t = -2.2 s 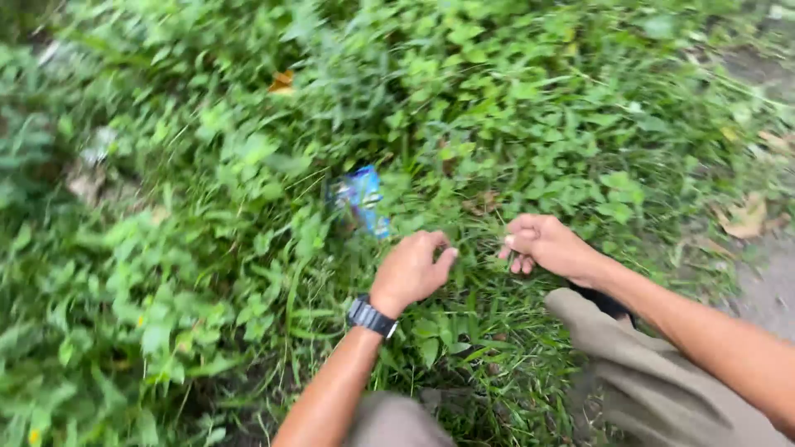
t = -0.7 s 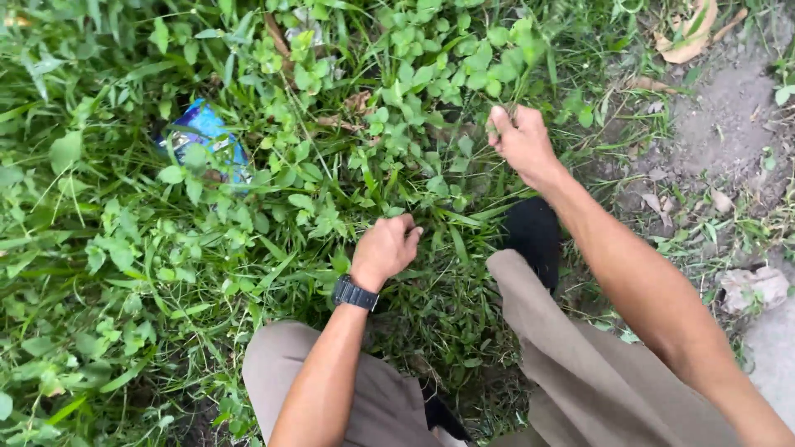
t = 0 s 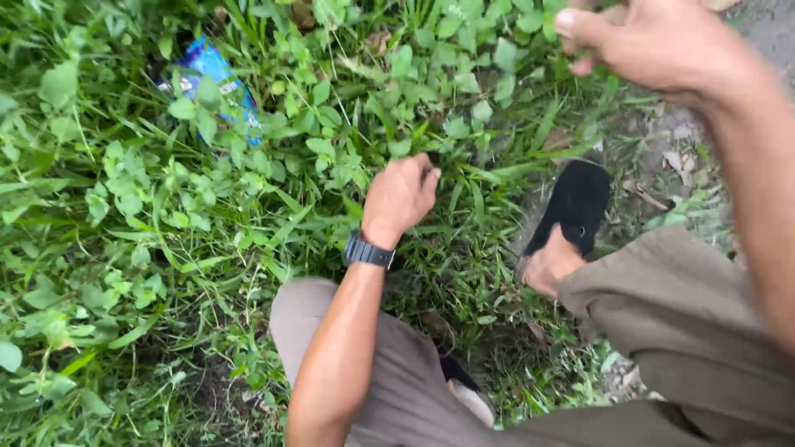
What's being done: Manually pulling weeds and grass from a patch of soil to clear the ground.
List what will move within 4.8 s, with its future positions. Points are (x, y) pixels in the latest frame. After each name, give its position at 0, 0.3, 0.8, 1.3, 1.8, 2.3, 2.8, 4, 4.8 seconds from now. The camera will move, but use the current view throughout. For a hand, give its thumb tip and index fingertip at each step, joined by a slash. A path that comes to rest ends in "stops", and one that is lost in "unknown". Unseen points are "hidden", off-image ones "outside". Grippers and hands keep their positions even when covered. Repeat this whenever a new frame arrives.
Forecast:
bunch of grass and leafy weeds: hidden (486, 140) (496, 178) (468, 170) (465, 132) (469, 127) (566, 121) hidden hidden
bunch of weeds with seed stalks: hidden hidden hidden hidden hidden hidden hidden (451, 152) (453, 112)
left hand: (439, 170)/(436, 180) (447, 175)/(444, 167) (451, 179)/(433, 190) (433, 182)/(401, 190) (399, 172)/(388, 177) (384, 183)/(378, 185) (459, 226)/(454, 203) (423, 115)/(409, 117) (393, 156)/(392, 155)
right hand: (558, 22)/(569, 54) (488, 166)/(502, 152) (446, 245)/(445, 243) (457, 224)/(443, 192) (442, 157)/(445, 156) (426, 155)/(442, 162) (583, 97)/(563, 103) (515, 136)/(517, 126) (455, 166)/(450, 167)

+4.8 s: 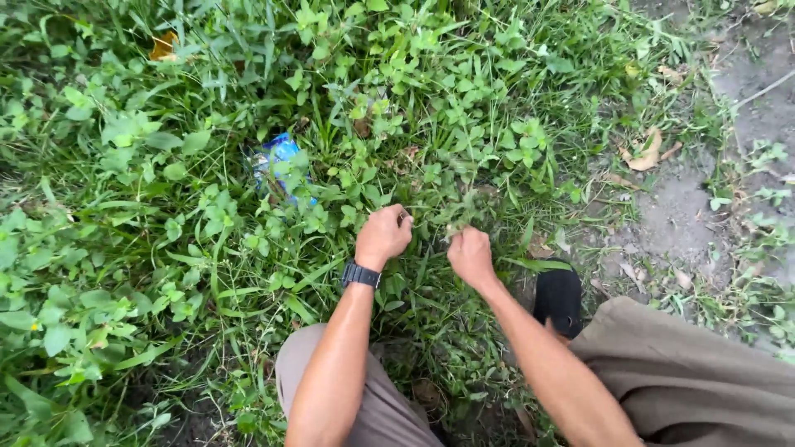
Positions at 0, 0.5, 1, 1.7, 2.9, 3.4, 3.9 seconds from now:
bunch of weeds with seed stalks: (457, 205) (345, 178) (307, 181) (337, 213) (288, 212) (303, 226) (234, 240)
left hand: (413, 224)/(411, 226) (323, 228)/(339, 216) (275, 214)/(284, 208) (311, 261)/(308, 262) (245, 310)/(247, 303) (200, 388)/(203, 381) (210, 399)/(220, 395)
right hand: (455, 243)/(450, 245) (349, 216)/(353, 229) (324, 208)/(327, 200) (346, 234)/(350, 225) (304, 249)/(312, 252) (316, 259)/(320, 243) (250, 238)/(262, 222)

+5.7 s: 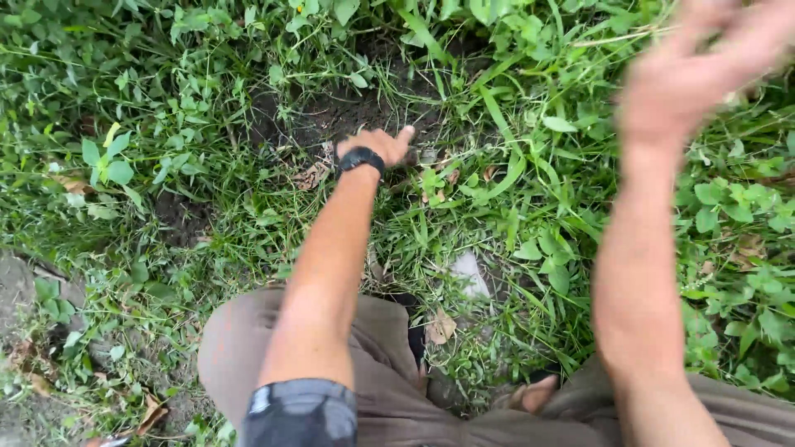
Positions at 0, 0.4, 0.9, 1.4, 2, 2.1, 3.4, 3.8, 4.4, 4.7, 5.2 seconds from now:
small gray and green wrapper: hidden (419, 181) (443, 152) stops
grass clump with soil: hidden hidden hidden (483, 190) (539, 143) (534, 153) hidden hidden hidden hidden hidden
tuft of thin grass: hidden hidden hidden hidden hidden hidden hidden (389, 196) (408, 224) (430, 258) (426, 239)
left hand: (409, 131)/(383, 155) (468, 228)/(460, 229) (526, 304)/(498, 308) (384, 141)/(380, 148) (388, 130)/(377, 139) (388, 129)/(378, 137) (394, 140)/(386, 155) (397, 162)/(370, 178) (407, 217)/(393, 222) (415, 256)/(411, 252) (405, 183)/(399, 192)

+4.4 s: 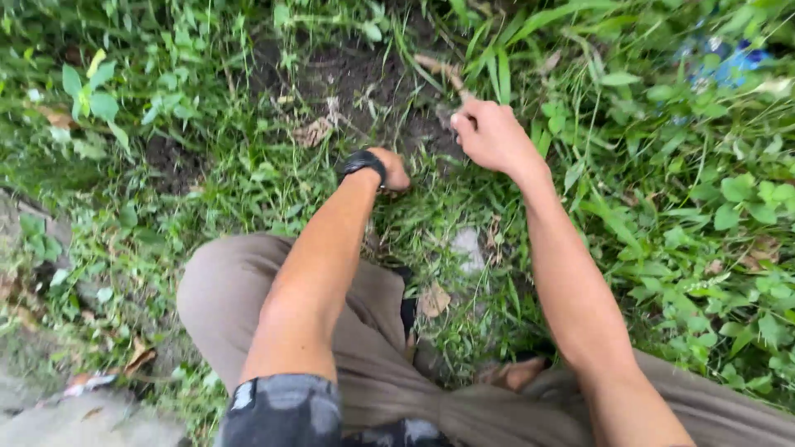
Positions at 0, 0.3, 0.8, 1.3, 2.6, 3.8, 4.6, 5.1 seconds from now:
tuft of thin grass: (407, 192) (428, 230) (425, 208) hidden hidden hidden hidden hidden
left hand: (407, 185)/(393, 189) (412, 226)/(408, 221) (409, 145)/(402, 155) (402, 168)/(381, 165) (310, 158)/(285, 143) (274, 124)/(274, 102) (293, 17)/(290, 19) outside/(271, 0)
right hand: (456, 127)/(457, 146) (411, 176)/(440, 178) (451, 189)/(461, 203) (478, 151)/(490, 130) (467, 129)/(467, 128) (431, 144)/(421, 140) (407, 57)/(406, 55) (446, 34)/(456, 41)

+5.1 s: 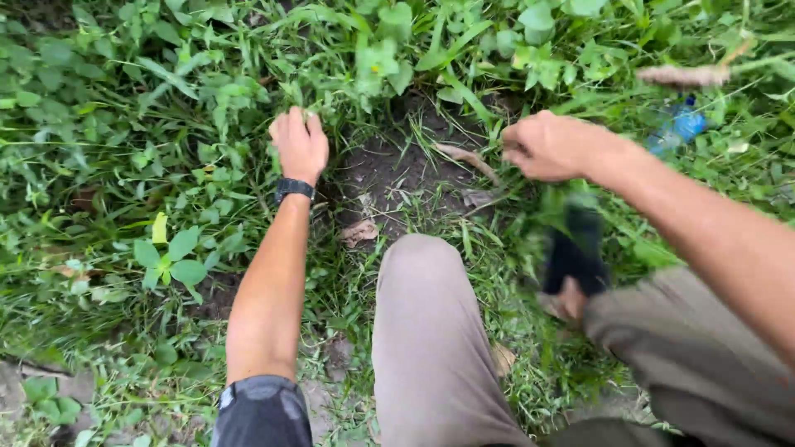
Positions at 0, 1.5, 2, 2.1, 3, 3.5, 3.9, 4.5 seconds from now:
weed with yellow flower: (375, 65) (375, 65) (375, 65) (375, 65) (393, 87) (390, 83) (393, 91) (408, 90)
left hand: (310, 118)/(308, 128) (363, 155)/(363, 153) (349, 131)/(343, 135) (340, 135)/(337, 141) (361, 199)/(355, 204) (343, 191)/(338, 198) (362, 175)/(356, 177) (345, 102)/(354, 106)
right hand: (514, 156)/(517, 157) (469, 113)/(466, 110) (464, 148)/(459, 142) (460, 146)/(455, 140) (359, 127)/(373, 126) (372, 115)/(373, 112) (401, 136)/(402, 142) (432, 144)/(427, 147)

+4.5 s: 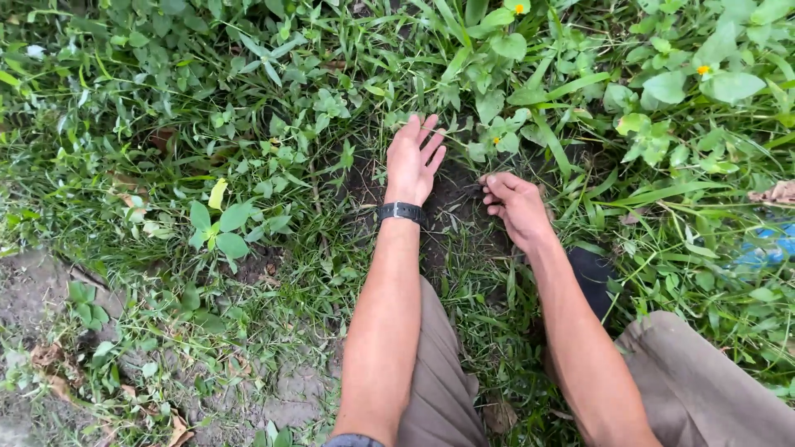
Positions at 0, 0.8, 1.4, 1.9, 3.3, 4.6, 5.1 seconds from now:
long-bladed grass clump: hidden hidden (464, 45) (430, 38) (558, 94) hidden hidden
left hand: (413, 117)/(420, 120) (365, 138)/(383, 129) (418, 122)/(419, 106) (396, 125)/(399, 114) (355, 90)/(348, 70) (396, 164)/(405, 146) (396, 137)/(399, 143)
right hand: (489, 178)/(482, 179) (429, 156)/(424, 157) (453, 42)/(454, 40) (431, 48)/(438, 56) (586, 26)/(588, 41) outside outside

